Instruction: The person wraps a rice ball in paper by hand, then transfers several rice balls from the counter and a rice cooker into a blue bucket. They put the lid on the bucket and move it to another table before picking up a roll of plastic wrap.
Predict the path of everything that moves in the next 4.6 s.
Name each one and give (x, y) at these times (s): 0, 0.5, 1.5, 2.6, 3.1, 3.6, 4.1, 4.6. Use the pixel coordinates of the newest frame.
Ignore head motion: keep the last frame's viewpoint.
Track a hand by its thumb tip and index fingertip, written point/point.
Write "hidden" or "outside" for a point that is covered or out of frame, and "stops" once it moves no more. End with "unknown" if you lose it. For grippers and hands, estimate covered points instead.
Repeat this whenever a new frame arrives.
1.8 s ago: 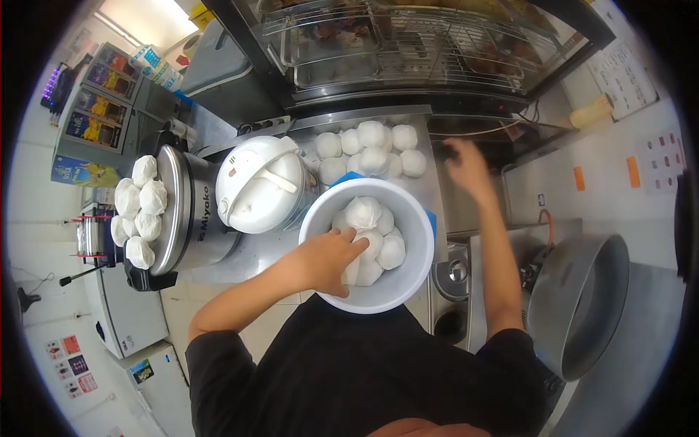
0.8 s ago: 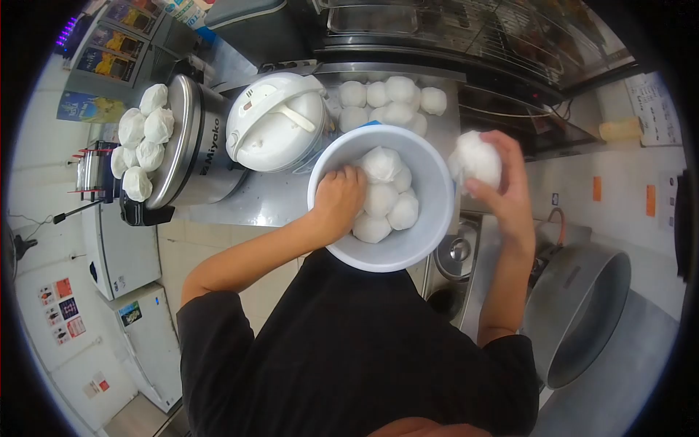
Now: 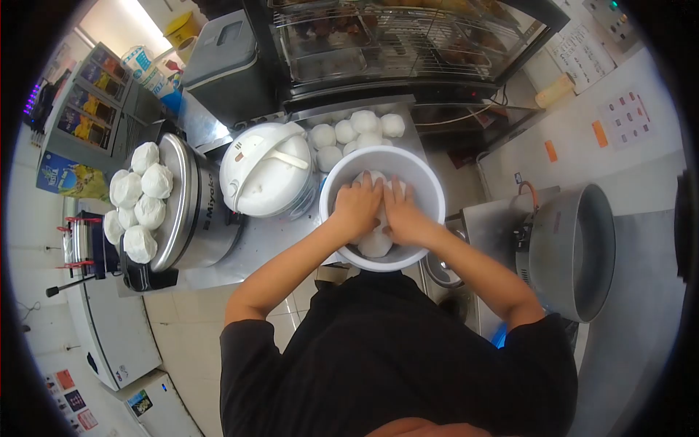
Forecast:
paper-wrapped rice ball: (392, 125) (392, 123) (370, 236) (366, 246) stops
paper-wrapped rice ball: (365, 121) (365, 121) (366, 116) (408, 232) (405, 226) (403, 229) (401, 232) (400, 235)
paper-wrapped rice ball: (369, 141) (369, 141) (369, 141) (369, 141) (359, 144) (385, 185) (388, 203) (381, 213)
left hand: (373, 223)/(379, 179) (381, 130)/(378, 123) (382, 120)/(347, 108) (405, 249)/(423, 216) (408, 221)/(416, 199) (364, 125)/(363, 118) (348, 161)/(368, 144) (356, 166)/(371, 147)
right hand: (387, 219)/(382, 188) (405, 126)/(394, 109) (381, 249)/(368, 215) (494, 175)/(496, 170) (370, 158)/(353, 144) (417, 182)/(398, 157) (423, 173)/(409, 148) (374, 162)/(378, 137)

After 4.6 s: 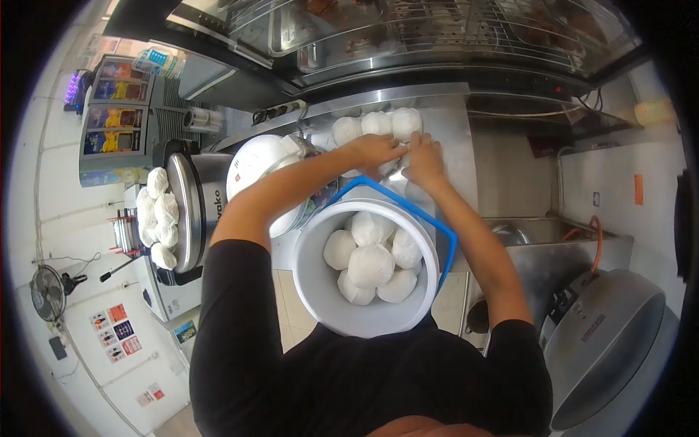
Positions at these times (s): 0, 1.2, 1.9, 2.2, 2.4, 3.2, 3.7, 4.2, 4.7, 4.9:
paper-wrapped rice ball: (384, 164) (331, 256) stops
paper-wrapped rice ball: (411, 162) (359, 230) stops
paper-wrapped rice ball: hidden hidden (419, 184) (439, 172) (479, 179) (391, 262) (396, 253) stops
paper-wrapped rice ball: (351, 161) (351, 161) (354, 161) (356, 162) (355, 159) (328, 302) (355, 299) stops
paper-wrapped rice ball: (406, 122) (406, 122) (406, 122) (406, 122) (406, 122) (406, 122) (404, 122) (425, 184) (390, 301) (398, 298)
left hand: (378, 178)/(400, 154) (317, 307)/(323, 278) (339, 172)/(362, 146) (358, 175)/(360, 153) (363, 172)/(361, 150) (313, 323)/(320, 292) (353, 323)/(365, 297) (330, 291)/(335, 269) (357, 140)/(341, 122) (361, 142)/(334, 120)
right hand: (405, 172)/(415, 139) (346, 258)/(356, 232) (425, 205)/(405, 189) (431, 191)/(430, 162) (465, 195)/(479, 156) (380, 287)/(380, 268) (399, 138)/(396, 111) (398, 221)/(405, 165) (382, 326)/(371, 303) (381, 305)/(374, 288)

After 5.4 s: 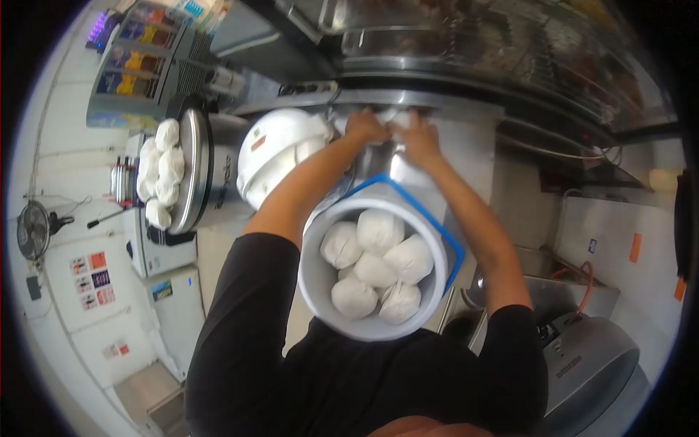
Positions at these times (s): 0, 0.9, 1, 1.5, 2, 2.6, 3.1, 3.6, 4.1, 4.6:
paper-wrapped rice ball: (374, 126) (378, 277) (382, 276) (373, 277) stops
paper-wrapped rice ball: (402, 122) (433, 275) (419, 270) (343, 242) (349, 238) stops
paper-wrapped rice ball: (158, 214) (158, 214) (158, 214) (158, 214) (158, 214) (158, 214) (160, 216) (163, 239) (331, 289) (325, 278)
paper-wrapped rice ball: (171, 165) (171, 165) (171, 165) (171, 165) (171, 165) (171, 165) (170, 166) (192, 246) (380, 258) (384, 252)
left hand: (389, 138)/(365, 113) (361, 306)/(387, 273) (365, 308)/(384, 277) (333, 291)/(305, 267) (363, 306)/(333, 253) (190, 248)/(179, 242) (167, 224)/(144, 212) (167, 244)/(146, 229) (321, 312)/(335, 303) (335, 302)/(330, 280)
right hand: (402, 151)/(391, 124) (411, 313)/(408, 286) (395, 310)/(388, 283) (351, 280)/(326, 261) (377, 324)/(398, 315) (319, 306)/(325, 303) (181, 181)/(161, 163) (200, 265)/(174, 221) (379, 268)/(372, 242) (386, 273)/(400, 241)

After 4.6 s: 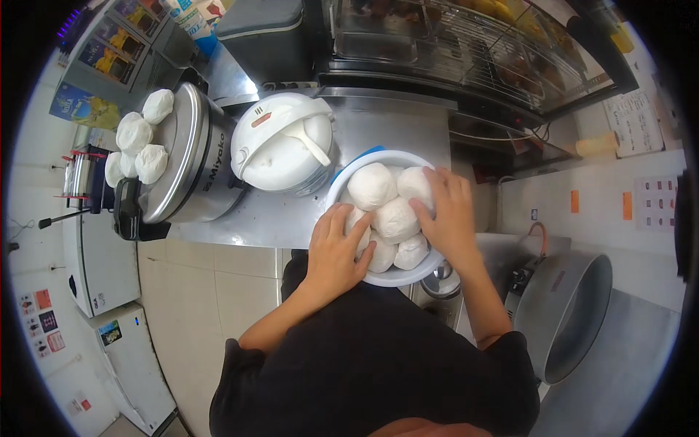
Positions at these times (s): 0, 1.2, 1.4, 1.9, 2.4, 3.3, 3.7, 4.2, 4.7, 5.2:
paper-wrapped rice ball: (151, 163) (154, 161) (152, 166) (149, 177) (398, 275) (385, 254) stops
paper-wrapped rice ball: (133, 133) (133, 133) (135, 136) (226, 143) (432, 228) stops
paper-wrapped rice ball: (158, 106) (158, 106) (158, 106) (158, 106) (158, 106) (158, 106) (157, 118) (415, 249) (402, 211) (401, 211)
paper-wrapped rice ball: (129, 163) (129, 163) (129, 163) (129, 163) (129, 163) (129, 163) (133, 159) (138, 155) (135, 154) (364, 212)
left hand: (372, 246)/(372, 218) (165, 163)/(139, 155) (159, 169)/(136, 157) (158, 178)/(137, 165) (393, 292)/(415, 265) (240, 258)/(231, 229) (140, 171)/(125, 148) (144, 162)/(134, 134) (144, 161)/(130, 135) (359, 241)/(385, 194)
right hand: (418, 203)/(428, 171) (151, 146)/(115, 138) (153, 146)/(121, 148) (242, 183)/(185, 114) (426, 252)/(440, 204) (160, 147)/(130, 117) (161, 141)/(151, 123) (388, 255)/(415, 236) (379, 237)/(386, 202) (449, 228)/(476, 201)

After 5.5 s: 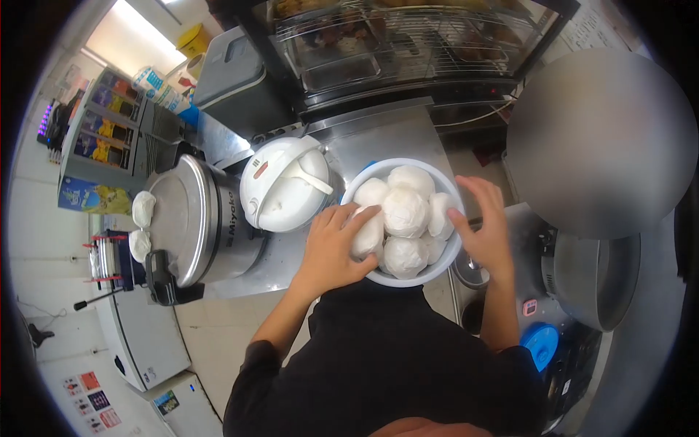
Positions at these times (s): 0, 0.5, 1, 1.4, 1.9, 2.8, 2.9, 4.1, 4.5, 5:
blue bucket with white rim: (402, 223) (402, 223) (402, 223) (402, 223) (402, 223) (402, 223) (402, 223) (404, 224) (396, 227) (375, 239)
paper-wrapped rice ball: (140, 245) (140, 245) (136, 243) (133, 235) (382, 270) (393, 261) (393, 261) (393, 261) (393, 261) hidden
paper-wrapped rice ball: (143, 209) (143, 209) (144, 219) (352, 130) (371, 178) (375, 178) (375, 178) (378, 178) (374, 188) hidden
left hand: (368, 256)/(376, 210) (302, 263)/(276, 225) (144, 244)/(125, 234) (141, 237)/(127, 227) (385, 293)/(390, 247) (404, 276)/(360, 242) (393, 271)/(345, 236) (386, 189)/(372, 157) (380, 187)/(369, 175) (330, 195)/(352, 174)
right hand: (453, 213)/(461, 181) (206, 207)/(170, 191) (158, 228)/(141, 223) (349, 160)/(329, 119) (365, 187)/(353, 166) (377, 175)/(365, 161) (377, 170)/(365, 162) (444, 172)/(444, 160) (429, 181)/(431, 180) (392, 235)/(414, 246)

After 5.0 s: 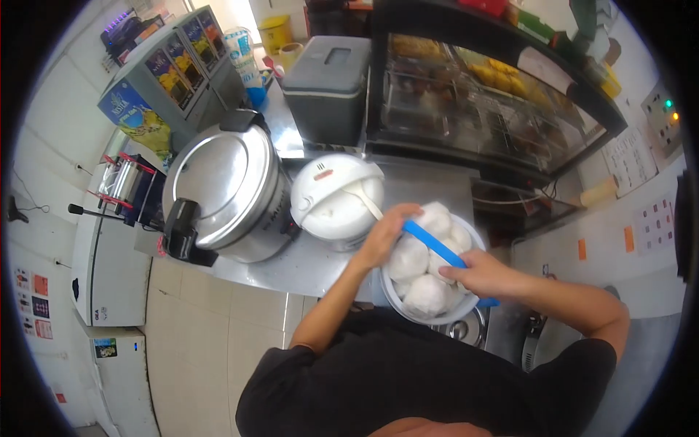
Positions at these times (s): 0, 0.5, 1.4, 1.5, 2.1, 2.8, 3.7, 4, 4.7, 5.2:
blue bucket with white rim: (434, 268) (427, 252) (216, 49) (211, 47) (211, 56) (236, 77) (262, 97) (254, 96) (251, 94) (246, 94)
left hand: (399, 221)/(417, 211) (345, 229)/(377, 177) (177, 3)/outside outside (174, 31)/(184, 33) (205, 52)/(211, 55) (232, 71)/(237, 73) (218, 71)/(234, 68) (217, 69)/(224, 85) (221, 68)/(222, 84)
right hand: (440, 271)/(451, 286) (466, 231)/(479, 236) outside outside (200, 2)/outside (227, 38)/(235, 33) (249, 64)/(258, 60) (249, 70)/(253, 64) (248, 69)/(249, 64) (243, 92)/(238, 88)

